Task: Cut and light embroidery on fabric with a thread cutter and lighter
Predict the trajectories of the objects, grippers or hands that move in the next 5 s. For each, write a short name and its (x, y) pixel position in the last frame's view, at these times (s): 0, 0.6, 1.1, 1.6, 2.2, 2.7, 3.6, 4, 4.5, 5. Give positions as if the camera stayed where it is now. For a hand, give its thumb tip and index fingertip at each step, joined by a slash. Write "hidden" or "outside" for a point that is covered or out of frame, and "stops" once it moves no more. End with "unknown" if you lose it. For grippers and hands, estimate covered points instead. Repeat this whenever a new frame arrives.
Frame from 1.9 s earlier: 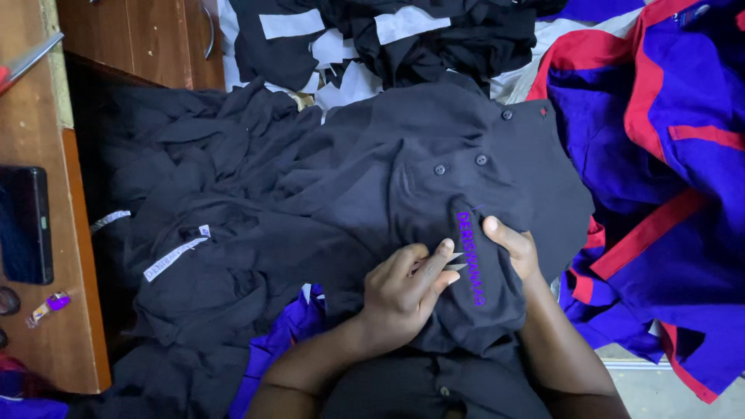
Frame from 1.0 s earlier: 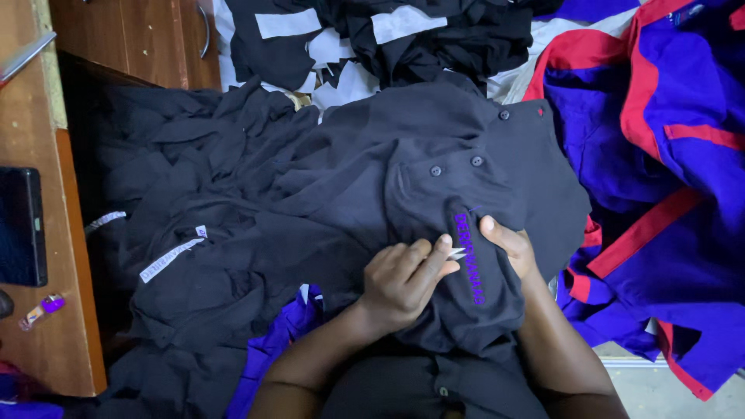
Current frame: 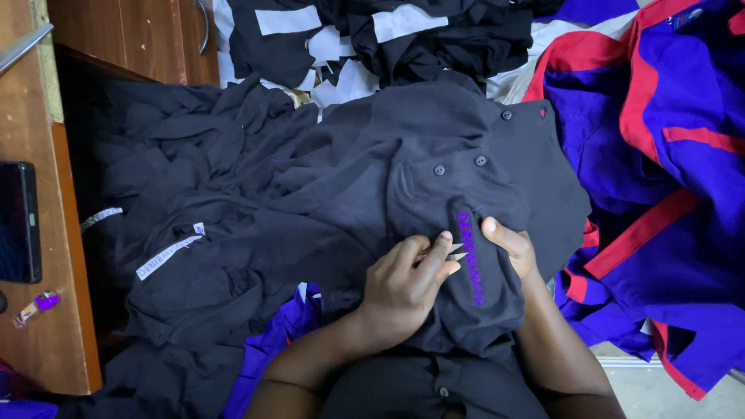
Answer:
small thread snips: (451, 254) (457, 246) (452, 273) (453, 269) (453, 266) (439, 281) (438, 356) (437, 337) (435, 312) (446, 298)
black polo shirt with purple embroidery: (430, 198) (431, 196) (425, 196) (425, 195) (424, 197) (421, 194) (421, 212) (433, 212) (426, 210) (423, 208)
left hand: (456, 271)/(448, 246) (461, 260)/(453, 241) (459, 290)/(450, 263) (459, 284)/(452, 259) (459, 280)/(446, 259) (448, 310)/(452, 269) (447, 363)/(472, 356) (416, 260)/(433, 244) (451, 323)/(452, 262) (446, 316)/(446, 290)
right hand: (489, 232)/(458, 247) (485, 253)/(475, 227) (480, 241)/(472, 220) (482, 241)/(476, 223) (479, 238)/(471, 217) (482, 235)/(477, 213) (489, 287)/(476, 253) (487, 272)/(483, 238) (487, 272)/(470, 249) (485, 249)/(467, 243)

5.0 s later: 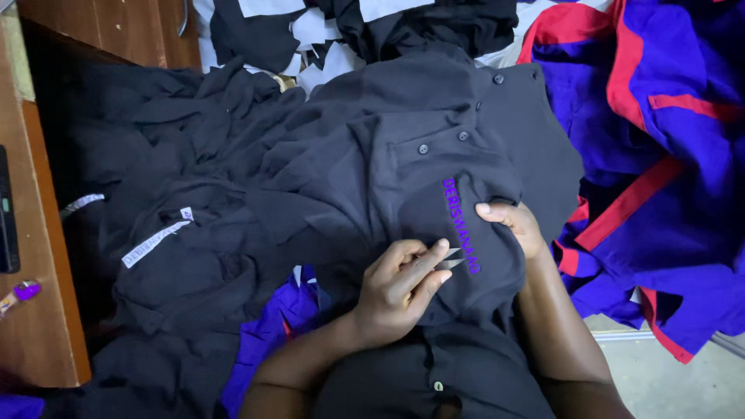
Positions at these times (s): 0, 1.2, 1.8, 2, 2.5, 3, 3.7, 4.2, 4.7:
small thread snips: (445, 261) (446, 254) (416, 288) (410, 296) (409, 326) (437, 270) (435, 281) stops
left hand: (445, 279)/(444, 251) (449, 267)/(453, 243) (420, 326)/(422, 324) (407, 300)/(418, 294) (412, 332)/(427, 326) (440, 289)/(444, 255) (439, 298)/(438, 269) (448, 308)/(442, 276) (447, 305)/(443, 274)
right hand: (480, 218)/(462, 214) (487, 309)/(465, 276) (462, 249)/(451, 221) (460, 250)/(451, 218) (468, 255)/(454, 223) (469, 244)/(460, 216) (464, 265)/(450, 217) (459, 259)/(458, 203) (459, 258)/(454, 210)

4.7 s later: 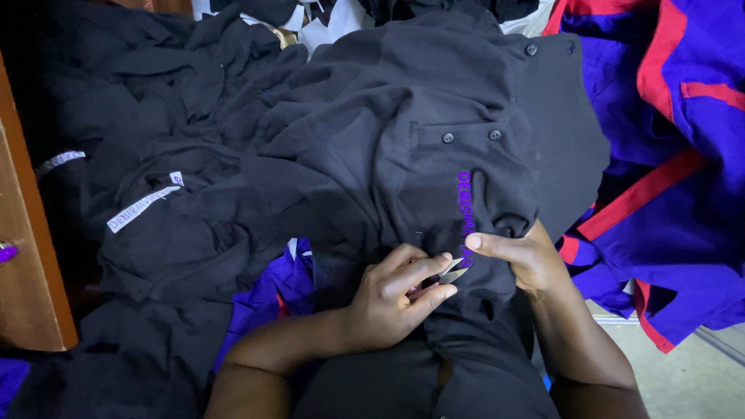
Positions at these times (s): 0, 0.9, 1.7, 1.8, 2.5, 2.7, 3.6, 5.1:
small thread snips: (442, 275) (452, 268) (438, 265) (438, 264) (453, 259) (451, 258) (438, 259) hidden
black polo shirt with purple embroidery: (436, 170) (438, 171) (436, 171) (436, 169) (439, 167) (442, 167) (450, 166) (470, 177)
left hand: (452, 297)/(450, 265) (450, 285)/(449, 264) (447, 279)/(449, 256) (447, 279)/(450, 256) (451, 273)/(457, 258) (450, 273)/(455, 256) (446, 274)/(456, 249) (403, 180)/(433, 140)
right hand: (469, 248)/(466, 196) (466, 247)/(461, 205) (473, 237)/(469, 205) (472, 236)/(468, 203) (468, 245)/(463, 212) (468, 242)/(464, 211) (476, 242)/(471, 210) (511, 313)/(496, 292)

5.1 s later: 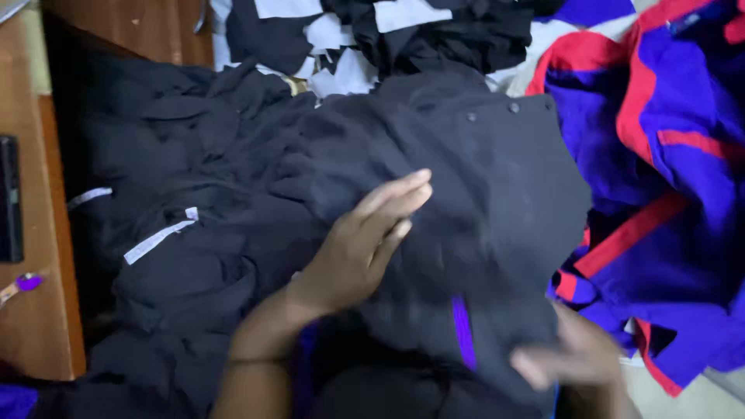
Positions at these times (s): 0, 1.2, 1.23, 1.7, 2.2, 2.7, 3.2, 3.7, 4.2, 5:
small thread snips: hidden (426, 297) (424, 297) (372, 267) (315, 235) (346, 232) (377, 229) (408, 226) (406, 226) (404, 233)
black polo shirt with purple embroidery: (448, 239) (456, 315) stops
black polo shirt with purple embroidery: hidden (443, 135) (441, 135) (436, 125) (422, 175) (327, 167) (403, 168) (411, 164) (413, 161) (424, 169)
left hand: (403, 228)/(428, 194) (429, 303)/(440, 280) (424, 304)/(440, 282) (381, 238)/(394, 220) (373, 219)/(365, 216) (143, 181)/(136, 180) (432, 231)/(445, 218) (424, 223)/(431, 208) (429, 253)/(439, 209) (408, 237)/(418, 224)
right hand: (504, 348)/(491, 328) (452, 164)/(447, 152) (455, 157)/(449, 153) (471, 124)/(486, 107) (481, 164)/(491, 117) (529, 234)/(534, 192) (470, 223)/(481, 234) (459, 236)/(462, 191) (460, 230)/(458, 205) (474, 319)/(482, 310)

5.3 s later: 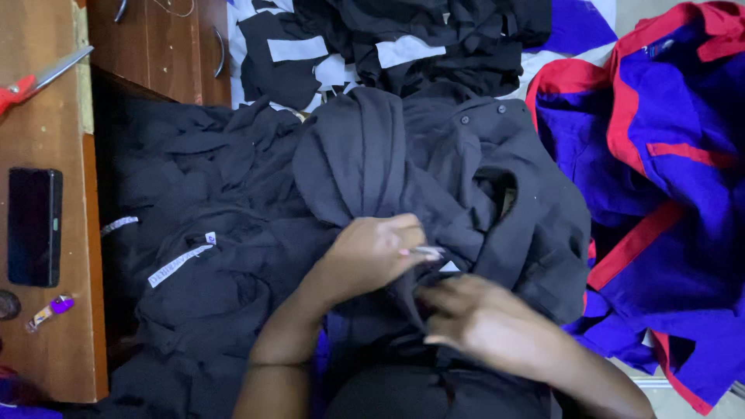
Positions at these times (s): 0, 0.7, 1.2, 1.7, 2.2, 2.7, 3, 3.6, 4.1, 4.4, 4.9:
small thread snips: (425, 251) hidden hidden (432, 189) (469, 284) (412, 198) (431, 217) (458, 245) (443, 193) (432, 189) (425, 214)
black polo shirt with purple embroidery: (425, 198) (433, 230) (430, 218) (450, 213) (433, 199) (446, 199) (437, 202) (434, 188) (433, 178) (438, 177) (427, 180)
left hand: (430, 264)/(416, 257) (392, 291)/(377, 260) (421, 274)/(418, 261) (454, 202)/(446, 168) (477, 277)/(486, 255) (447, 208)/(431, 164) (447, 229)/(432, 189) (465, 252)/(472, 226) (444, 214)/(449, 186) (439, 207)/(444, 177) (424, 225)/(430, 208)
right hand: (431, 348)/(448, 337) (561, 297)/(586, 306) (438, 342)/(438, 289) (482, 274)/(478, 236) (480, 241)/(481, 211) (460, 263)/(459, 234) (461, 239)/(461, 211) (487, 211)/(486, 190) (449, 220)/(463, 190) (442, 222)/(454, 183) (442, 222)/(451, 189)

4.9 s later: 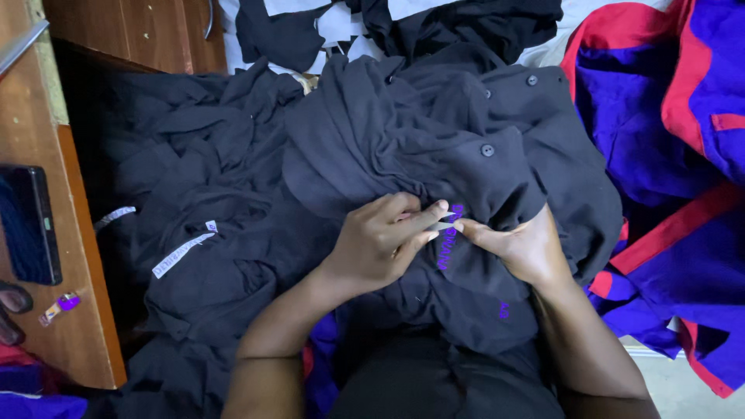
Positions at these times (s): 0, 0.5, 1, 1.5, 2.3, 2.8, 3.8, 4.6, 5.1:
small thread snips: (438, 223) (443, 224) (446, 218) (410, 236) (437, 285) (393, 224) (339, 229) (367, 222) (360, 241)
black polo shirt with purple embroidery: (442, 177) (443, 179) (442, 178) (442, 185) (453, 190) (449, 184) (444, 217) (453, 213) (450, 223)
left hand: (436, 238)/(444, 217) (441, 240)/(449, 219) (435, 229)/(446, 220) (454, 264)/(443, 207) (467, 283)/(464, 261) (420, 232)/(391, 190) (393, 213)/(366, 197) (405, 213)/(392, 204) (383, 201)/(383, 203)
right hand: (458, 228)/(470, 188) (460, 226)/(474, 185) (460, 229)/(469, 186) (486, 222)/(481, 186) (543, 225)/(525, 208) (553, 212)/(550, 216) (599, 252)/(639, 244) (496, 263)/(500, 255) (478, 283)/(494, 241)

